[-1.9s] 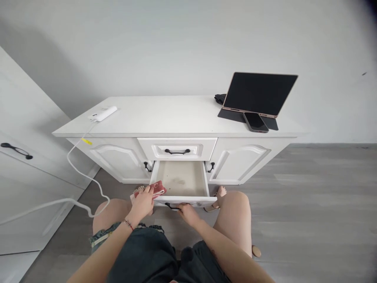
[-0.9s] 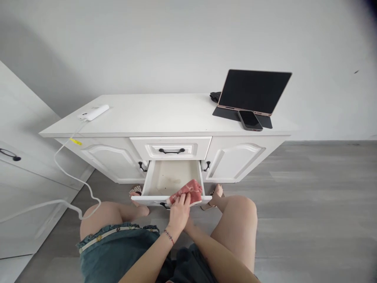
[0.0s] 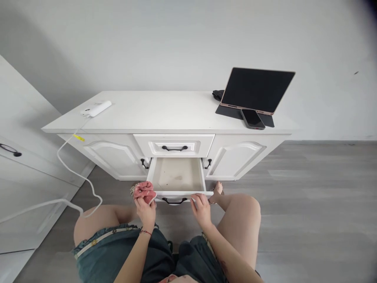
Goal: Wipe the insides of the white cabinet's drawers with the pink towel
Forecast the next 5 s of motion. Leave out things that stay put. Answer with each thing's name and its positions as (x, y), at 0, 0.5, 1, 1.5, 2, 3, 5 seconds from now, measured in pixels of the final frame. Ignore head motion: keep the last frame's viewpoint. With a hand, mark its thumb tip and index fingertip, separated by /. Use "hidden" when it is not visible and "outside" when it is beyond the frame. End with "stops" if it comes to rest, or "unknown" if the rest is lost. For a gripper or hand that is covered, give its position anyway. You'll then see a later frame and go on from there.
pink towel: (144, 191) (145, 201) (160, 196) (191, 195) (194, 188) (153, 188) (141, 191)
white drawer with stained bottom: (176, 183) (175, 182) (175, 178) (176, 177) stops
left hand: (151, 198)/(144, 194) (153, 201)/(145, 196) (166, 196)/(164, 193) (195, 193)/(192, 191) (188, 187)/(188, 183) (149, 187)/(147, 187) (145, 192)/(141, 188)
right hand: (192, 198)/(190, 196) (193, 199)/(190, 200) (211, 184)/(208, 183) (214, 181)/(209, 182) (217, 178)/(210, 182) (215, 178)/(209, 183) (214, 178)/(209, 180)

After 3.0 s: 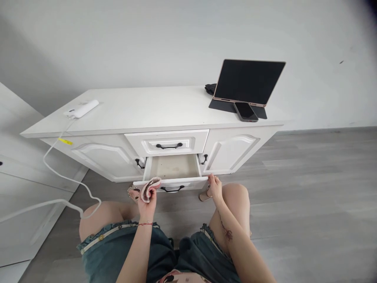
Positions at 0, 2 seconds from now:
pink towel: (150, 189) (137, 193)

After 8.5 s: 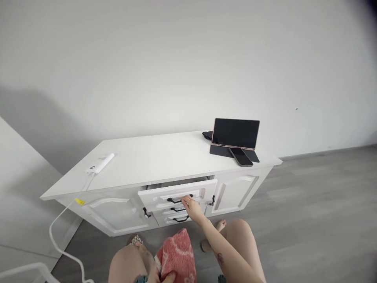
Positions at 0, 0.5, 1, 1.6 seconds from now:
pink towel: hidden hidden (143, 218) (172, 202)
white drawer with black handle: (178, 194) (180, 200) (186, 213) (185, 219)
right hand: (183, 200)/(180, 203) (182, 217)/(183, 217) (186, 245)/(187, 246) (187, 255)/(188, 256)

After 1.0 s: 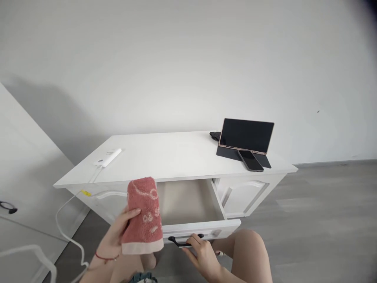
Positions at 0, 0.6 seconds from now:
pink towel: (143, 215) (174, 202)
left hand: (143, 207)/(145, 202) (170, 204)/(174, 204)
right hand: (185, 247)/(186, 247) (186, 257)/(186, 258)

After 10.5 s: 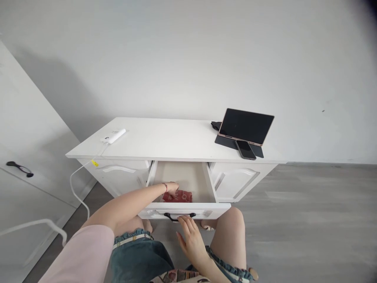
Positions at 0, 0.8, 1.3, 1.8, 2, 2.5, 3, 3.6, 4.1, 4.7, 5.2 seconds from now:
pink towel: (178, 197) (146, 213) (149, 208) (158, 204) (180, 207) (217, 216) (198, 215) (162, 216) (159, 212) (200, 215) (189, 215)
left hand: (177, 201)/(177, 195) (142, 204)/(135, 186) (147, 220)/(146, 205) (164, 217)/(160, 206) (178, 221)/(183, 210) (216, 227)/(222, 219) (208, 225)/(211, 221) (159, 227)/(168, 222) (162, 219)/(158, 213) (201, 222)/(206, 213) (185, 221)/(190, 216)

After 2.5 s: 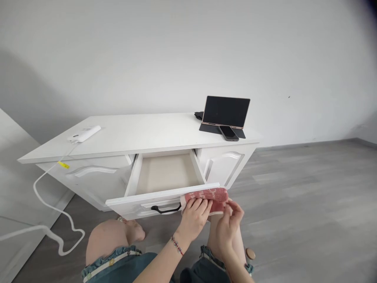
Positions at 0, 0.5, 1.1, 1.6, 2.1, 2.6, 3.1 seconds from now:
pink towel: (206, 200) (189, 205) (150, 214) (143, 208) (189, 202) (177, 205) (135, 213)
left hand: (206, 210)/(212, 201) (200, 212)/(202, 208) (148, 226)/(158, 219) (148, 214)/(142, 208) (191, 209)/(195, 199) (173, 212)/(178, 205) (135, 220)/(134, 207)

